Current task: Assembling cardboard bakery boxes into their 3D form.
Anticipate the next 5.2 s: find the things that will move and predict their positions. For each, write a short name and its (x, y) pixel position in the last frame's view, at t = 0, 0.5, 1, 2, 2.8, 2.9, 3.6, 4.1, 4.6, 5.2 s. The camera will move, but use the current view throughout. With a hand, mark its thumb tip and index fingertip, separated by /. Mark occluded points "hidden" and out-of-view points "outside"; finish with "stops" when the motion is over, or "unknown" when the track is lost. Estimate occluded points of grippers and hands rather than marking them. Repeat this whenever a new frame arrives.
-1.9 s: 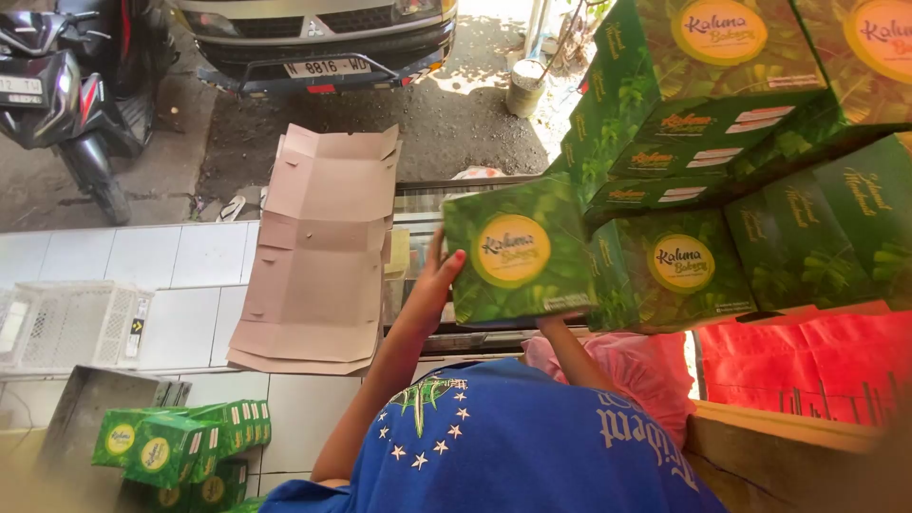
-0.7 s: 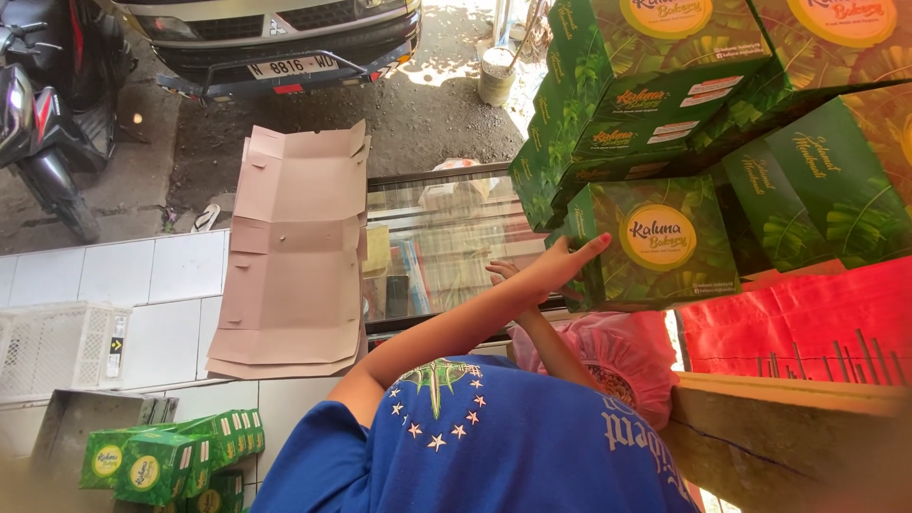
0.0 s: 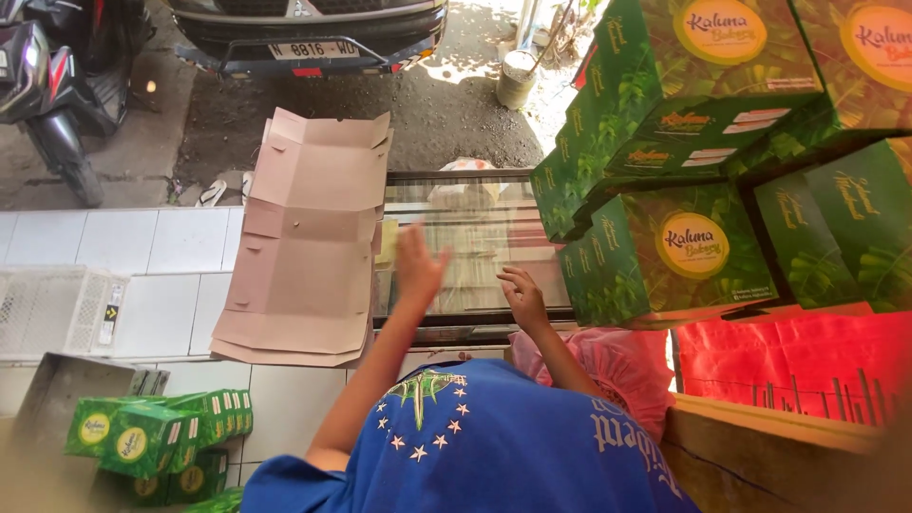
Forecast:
brown cardboard box blank: (309, 235) (299, 241) (294, 238) (301, 243) (302, 240) (298, 237) (432, 228) (438, 221) (437, 221) (431, 218)
left hand: (448, 249)/(415, 219) (367, 281)/(337, 273) (371, 285)/(335, 270) (375, 287)/(343, 274) (337, 275)/(340, 280) (328, 272)/(333, 278) (450, 277)/(443, 249) (456, 339)/(471, 305) (462, 332)/(477, 305) (466, 314)/(470, 310)

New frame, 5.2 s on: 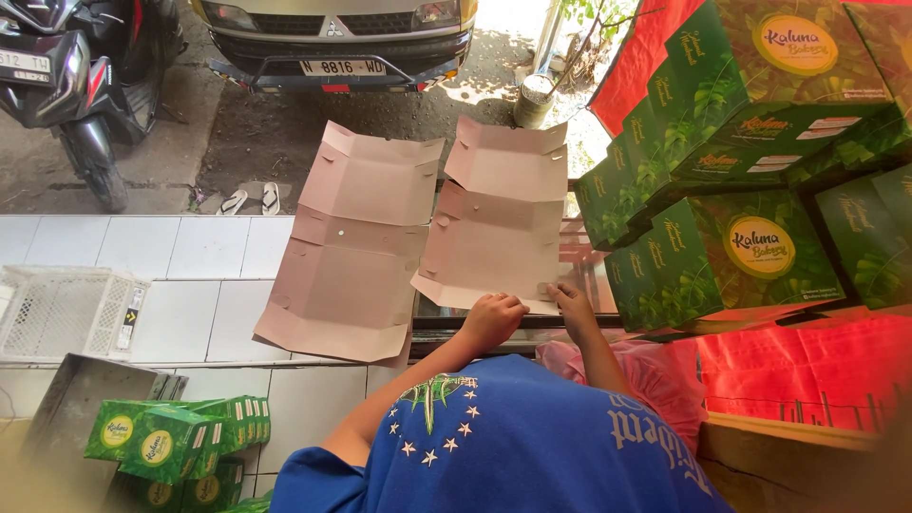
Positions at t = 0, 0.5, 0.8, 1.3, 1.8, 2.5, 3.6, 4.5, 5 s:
left hand: (520, 316)/(524, 312) (515, 303)/(512, 303) (520, 306)/(515, 306) (516, 305)/(513, 302) (524, 315)/(517, 310) (525, 318)/(518, 312) (522, 313)/(517, 310) (531, 332)/(521, 322) (529, 341)/(526, 318)
right hand: (549, 285)/(542, 288) (550, 288)/(543, 290) (548, 290)/(543, 294) (543, 292)/(545, 302) (533, 305)/(527, 306) (533, 306)/(529, 310) (534, 306)/(532, 308) (522, 312)/(524, 316) (529, 313)/(533, 318)

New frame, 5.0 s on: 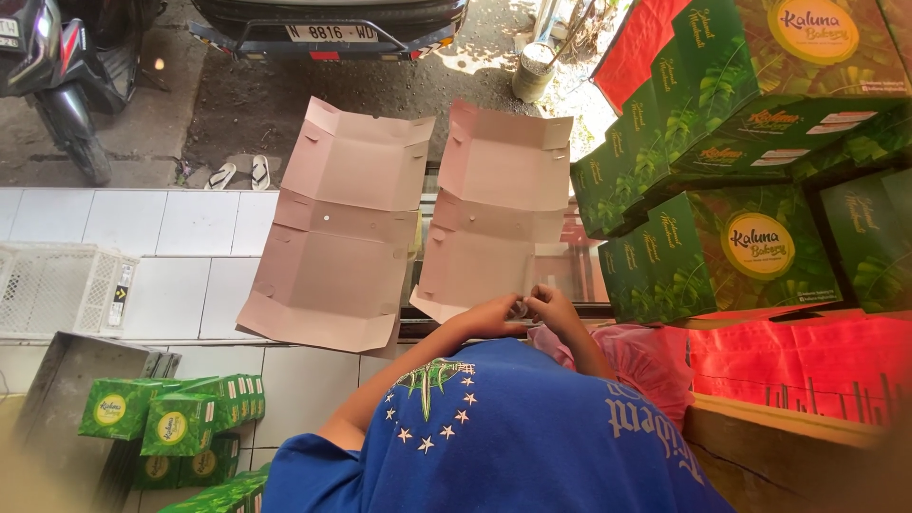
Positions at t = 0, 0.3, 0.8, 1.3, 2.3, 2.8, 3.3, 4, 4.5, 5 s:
left hand: (525, 328)/(522, 304) (477, 330)/(484, 326) (486, 324)/(481, 316) (455, 294)/(451, 294) (463, 296)/(464, 293) (477, 301)/(479, 303) (474, 295)/(477, 300) (469, 295)/(472, 302) (468, 300)/(469, 308) (468, 305)/(468, 310)
right hand: (526, 299)/(530, 304) (551, 300)/(557, 304) (506, 323)/(502, 308) (500, 319)/(503, 317) (502, 309)/(504, 307) (497, 311)/(494, 301) (497, 312)/(487, 300) (488, 316)/(478, 303) (489, 320)/(474, 303) (481, 314)/(484, 315)

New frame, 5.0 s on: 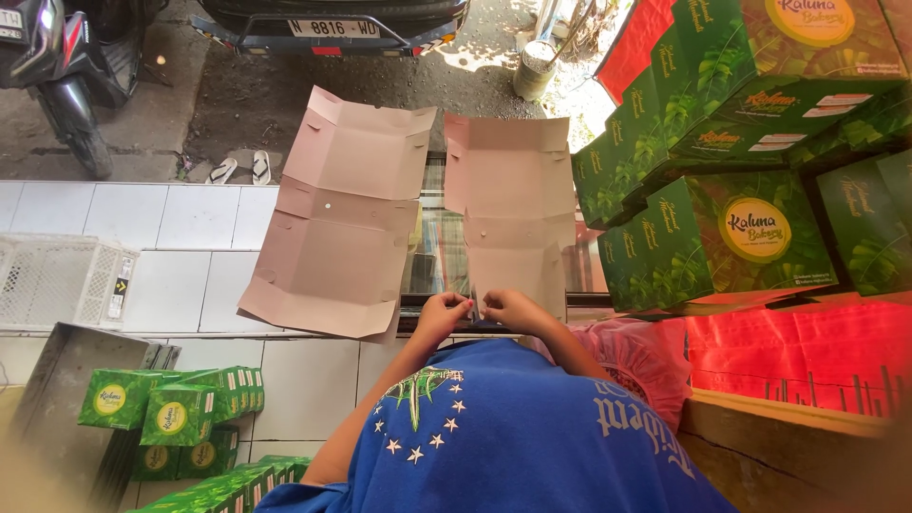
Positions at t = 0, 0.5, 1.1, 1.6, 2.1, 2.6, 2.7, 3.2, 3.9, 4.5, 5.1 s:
brown cardboard box blank: (510, 222) (513, 228) (512, 230) (516, 228) (511, 227) (486, 202) (494, 199) (483, 242) (478, 229) (477, 229) (483, 223)
left hand: (470, 300)/(470, 304) (472, 315)/(467, 317) (481, 301)/(461, 283) (480, 299)/(466, 275) (452, 291)/(449, 249) (439, 296)/(435, 257) (442, 298)/(435, 259) (450, 295)/(430, 263) (522, 221)/(501, 177) (516, 205)/(522, 182) (502, 196)/(498, 184)
right hand: (482, 309)/(486, 310) (471, 318)/(475, 323) (471, 318)/(470, 321) (470, 313)/(474, 315) (542, 264)/(540, 257) (556, 274)/(584, 227) (553, 271)/(574, 224) (526, 274)/(524, 260) (509, 286)/(513, 257) (504, 296)/(503, 266) (528, 282)/(531, 256)

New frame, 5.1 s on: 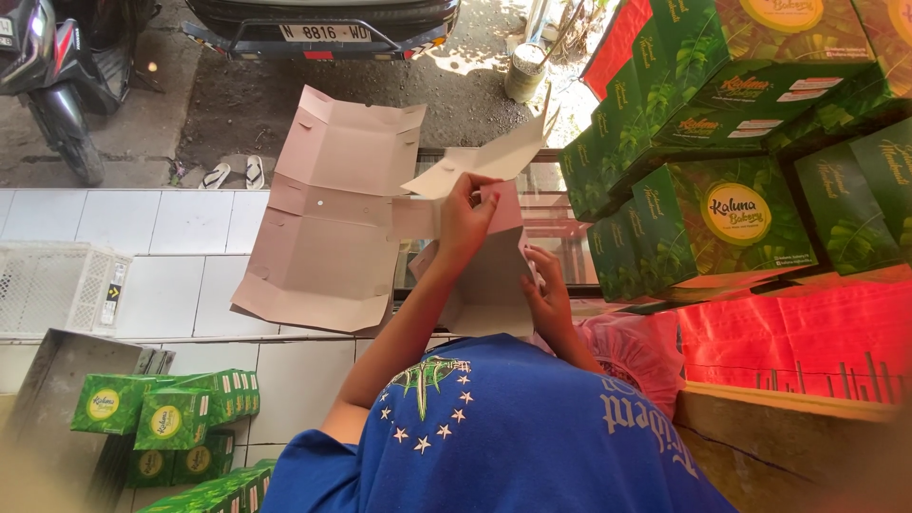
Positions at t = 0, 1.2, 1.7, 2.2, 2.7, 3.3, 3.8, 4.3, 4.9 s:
brown cardboard box blank: (477, 221) (482, 233) (486, 236) (483, 234) (484, 235) (488, 236) (484, 240) (481, 244) (474, 251)
left hand: (496, 194)/(492, 182) (509, 264)/(510, 255) (507, 284)/(511, 255) (508, 282)/(508, 251) (514, 283)/(508, 252) (517, 283)/(516, 254) (510, 266)/(514, 266) (510, 269)/(515, 272) (507, 279)/(509, 279)
right hand: (523, 279)/(526, 254) (523, 271)/(520, 271) (522, 265)/(517, 269) (522, 263)/(520, 269) (523, 263)/(521, 269) (526, 263)/(525, 267) (524, 266)/(523, 269) (519, 270)/(519, 273) (509, 277)/(511, 279)

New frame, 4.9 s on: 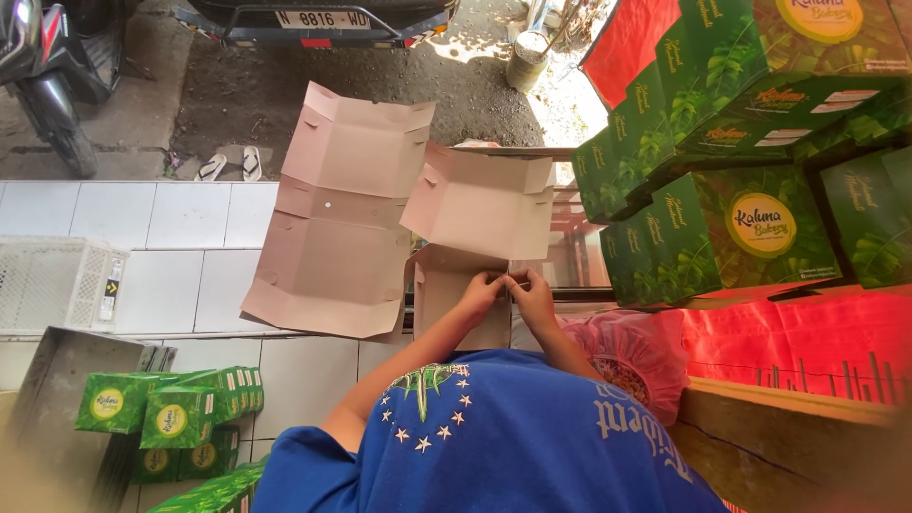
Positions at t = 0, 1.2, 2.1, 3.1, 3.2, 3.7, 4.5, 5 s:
brown cardboard box blank: (472, 249) (481, 246) (503, 240) (514, 259) (510, 257) (503, 249) (490, 244) (496, 243)
left hand: (505, 277)/(507, 277) (427, 263)/(423, 252) (461, 280)/(451, 255) (451, 288)/(456, 275) (449, 281)/(449, 275) (455, 285)/(451, 287) (455, 281)/(458, 281) (456, 272)/(458, 276)
right hand: (507, 276)/(509, 277) (519, 276)/(521, 268) (461, 251)/(472, 255) (485, 251)/(487, 246) (481, 251)/(483, 249) (467, 274)/(468, 267) (465, 280)/(458, 274) (467, 276)/(461, 270)

